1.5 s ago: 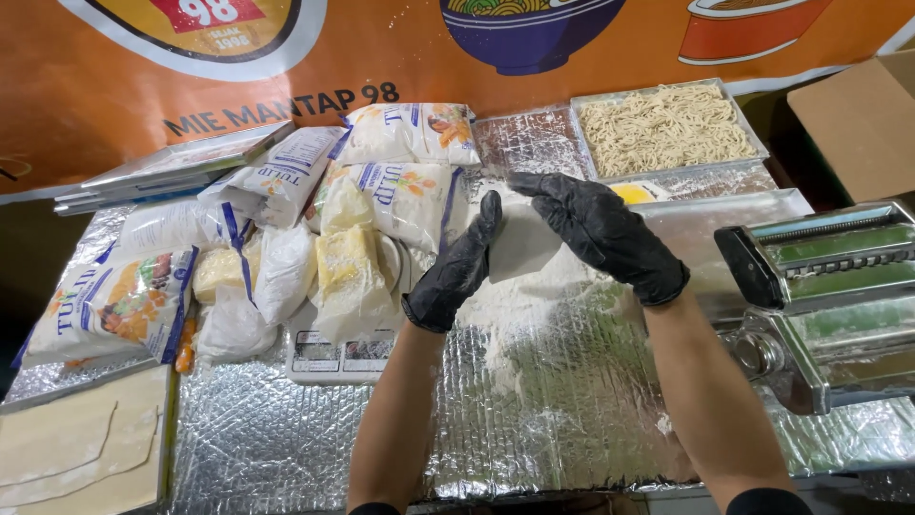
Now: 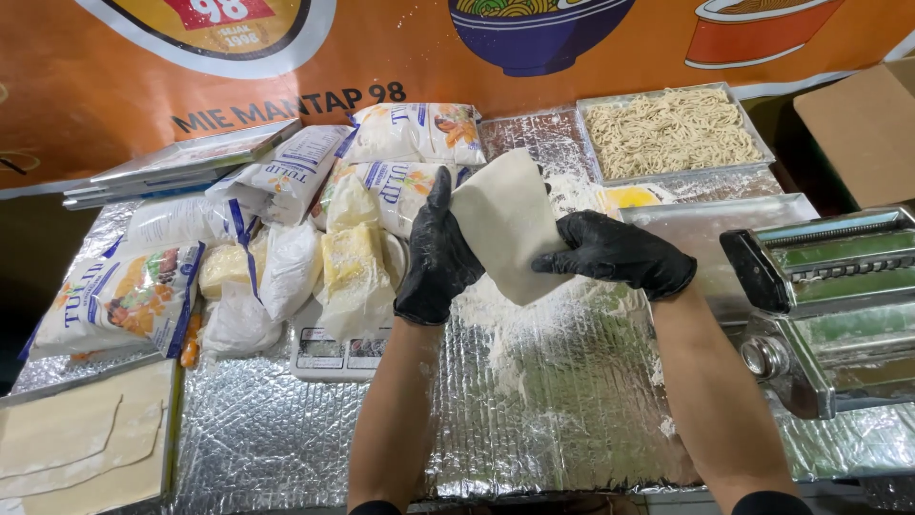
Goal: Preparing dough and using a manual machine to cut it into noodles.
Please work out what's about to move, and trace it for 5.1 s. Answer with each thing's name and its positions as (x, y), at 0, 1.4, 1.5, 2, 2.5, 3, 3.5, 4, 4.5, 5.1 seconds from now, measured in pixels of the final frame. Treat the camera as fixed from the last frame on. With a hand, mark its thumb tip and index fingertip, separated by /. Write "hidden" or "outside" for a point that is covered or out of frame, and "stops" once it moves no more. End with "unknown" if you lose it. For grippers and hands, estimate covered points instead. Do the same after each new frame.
pale dough sheet: (509, 226) (540, 265) (535, 259) (527, 244) (527, 241) (520, 253) (531, 226) (527, 201) (501, 210) (540, 252)
left hand: (443, 163)/(485, 176) (503, 197)/(517, 229) (502, 200)/(516, 214) (482, 164)/(517, 183) (497, 187)/(513, 196) (488, 184)/(514, 193) (506, 191)/(540, 198) (477, 203)/(507, 196) (444, 154)/(491, 166) (497, 233)/(513, 200)
right hand: (525, 265)/(534, 264) (509, 251)/(492, 246) (522, 210)/(515, 195) (561, 202)/(530, 205) (517, 218)/(524, 228) (520, 241)/(511, 239) (515, 274)/(501, 273) (540, 200)/(549, 192) (545, 282)/(549, 278) (533, 213)/(520, 211)

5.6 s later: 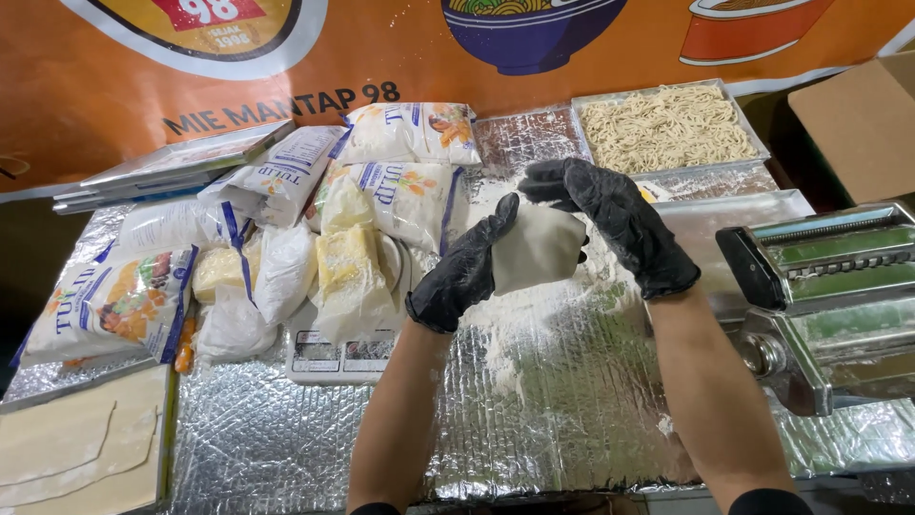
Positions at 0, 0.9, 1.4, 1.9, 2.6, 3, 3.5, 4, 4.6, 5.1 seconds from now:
pale dough sheet: (536, 246) (543, 227) (561, 259) (540, 253) (504, 228) (517, 261) (526, 250) (527, 234) (524, 257) (547, 242)
left hand: (504, 203)/(509, 197) (494, 216)/(539, 223) (518, 274)/(540, 242) (499, 250)/(502, 214) (442, 179)/(453, 190) (497, 210)/(490, 190) (496, 224)/(507, 201) (479, 216)/(467, 172) (484, 197)/(501, 194) (524, 211)/(531, 218)
right hand: (550, 170)/(515, 183) (554, 186)/(548, 194) (567, 180)/(559, 209) (594, 196)/(532, 199) (605, 145)/(556, 161) (504, 244)/(487, 239) (513, 213)/(503, 205) (581, 170)/(495, 189) (536, 304)/(515, 294) (558, 283)/(544, 266)

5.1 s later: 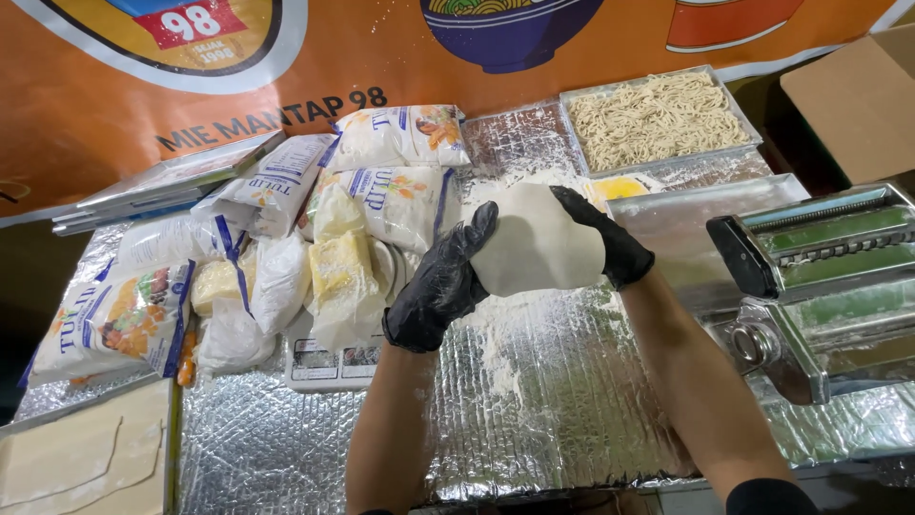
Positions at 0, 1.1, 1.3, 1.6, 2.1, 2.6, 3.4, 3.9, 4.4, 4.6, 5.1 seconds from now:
pale dough sheet: (538, 243) (489, 212) (505, 223) (514, 213) (518, 230) (485, 233) (535, 233) (498, 220) (515, 211) (500, 219) (509, 226)
left hand: (510, 215)/(519, 221) (411, 181)/(461, 179) (453, 192)/(480, 198) (457, 201)/(472, 202) (462, 219)/(480, 212) (441, 187)/(471, 184) (461, 227)/(479, 194) (436, 184)/(475, 177) (523, 216)/(521, 175) (467, 192)/(488, 190) (494, 216)/(493, 207)
right hand: (553, 284)/(538, 266) (528, 296)/(530, 297) (513, 295)/(496, 294) (494, 270)/(477, 256) (521, 228)/(523, 193) (545, 259)/(556, 257) (500, 281)/(483, 275) (506, 213)/(515, 190) (518, 206)/(523, 212) (537, 233)/(539, 238) (514, 264)/(505, 259)

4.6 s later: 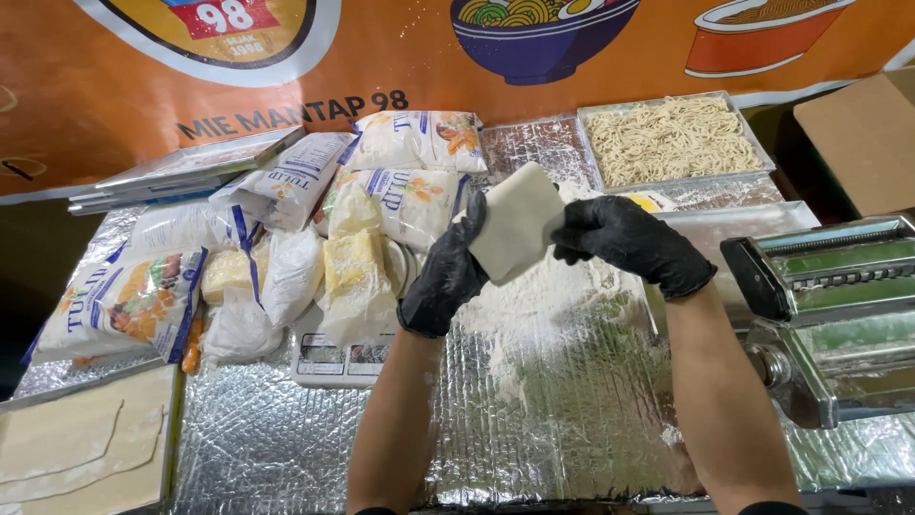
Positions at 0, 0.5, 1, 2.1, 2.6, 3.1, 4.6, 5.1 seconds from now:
pale dough sheet: (516, 223) (525, 231) (533, 226) (550, 261) (538, 243) (534, 227) (552, 284) (535, 265)
left hand: (486, 194)/(506, 194) (509, 220)/(508, 212) (489, 207)/(502, 191) (483, 232)/(514, 228) (504, 222)/(494, 197) (496, 198)/(491, 186) (525, 258)/(554, 248) (520, 225)/(542, 218)
right hand: (553, 239)/(553, 245) (530, 267)/(520, 262) (504, 289)/(496, 282) (563, 241)/(546, 207) (584, 208)/(547, 204) (626, 204)/(539, 227) (544, 212)/(506, 192) (600, 194)/(529, 217)

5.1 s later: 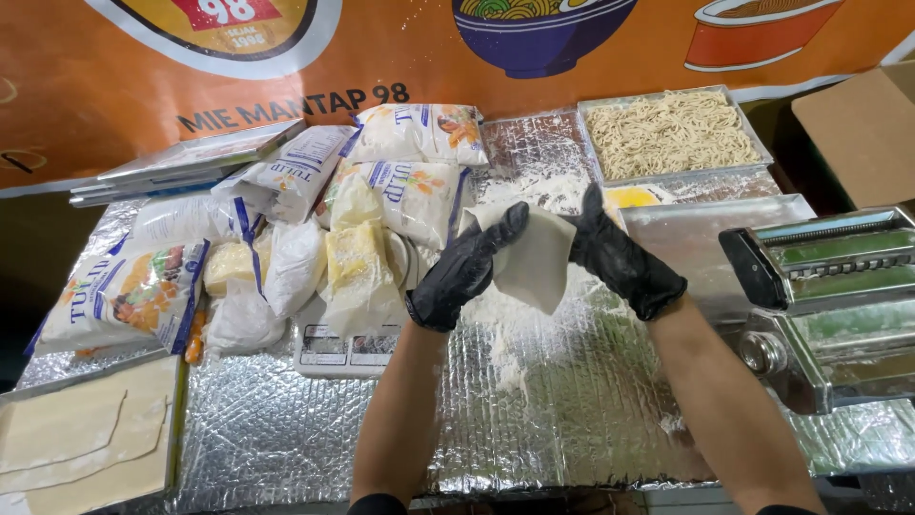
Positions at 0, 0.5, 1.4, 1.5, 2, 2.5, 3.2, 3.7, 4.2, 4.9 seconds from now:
pale dough sheet: (532, 255) (514, 230) (550, 247) (560, 255) (567, 261) (619, 264) (849, 178) (838, 174) stops
left hand: (517, 214)/(539, 208) (488, 199)/(501, 200) (529, 192)/(558, 210) (536, 194)/(567, 216) (527, 240)/(542, 235) (612, 231)/(640, 211) (879, 155)/(879, 138) (887, 160)/(863, 148) (859, 185)/(849, 155) (863, 182)/(850, 157)
right hand: (596, 184)/(526, 208) (587, 257)/(567, 275) (585, 306)/(574, 288) (591, 331)/(581, 322) (553, 297)/(527, 291) (858, 392)/(846, 361) outside outside/(904, 227) (914, 253)/outside outside

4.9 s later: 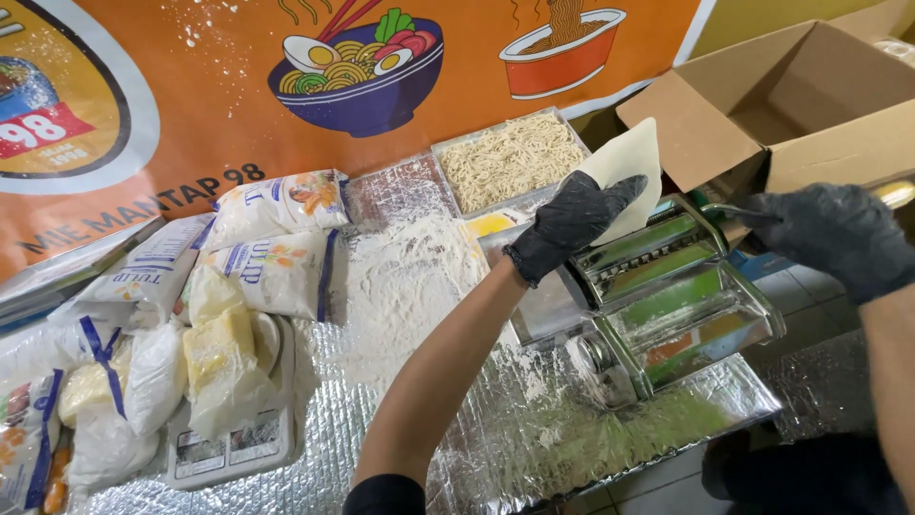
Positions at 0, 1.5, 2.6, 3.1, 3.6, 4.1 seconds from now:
noodle machine crank with yellow grip: (808, 215) (715, 200) (748, 245) (804, 209) (819, 192) (817, 169)
left hand: (642, 184)/(637, 161) (582, 168)/(616, 163) (635, 203)/(630, 131) (631, 208)/(635, 145) (628, 195)/(627, 133) (625, 193)/(621, 136)
right hand: (744, 226)/(754, 210) (707, 224)/(715, 224) (726, 229)/(742, 263) (792, 183)/(824, 216) (835, 126)/(838, 176) (814, 122)/(839, 119)

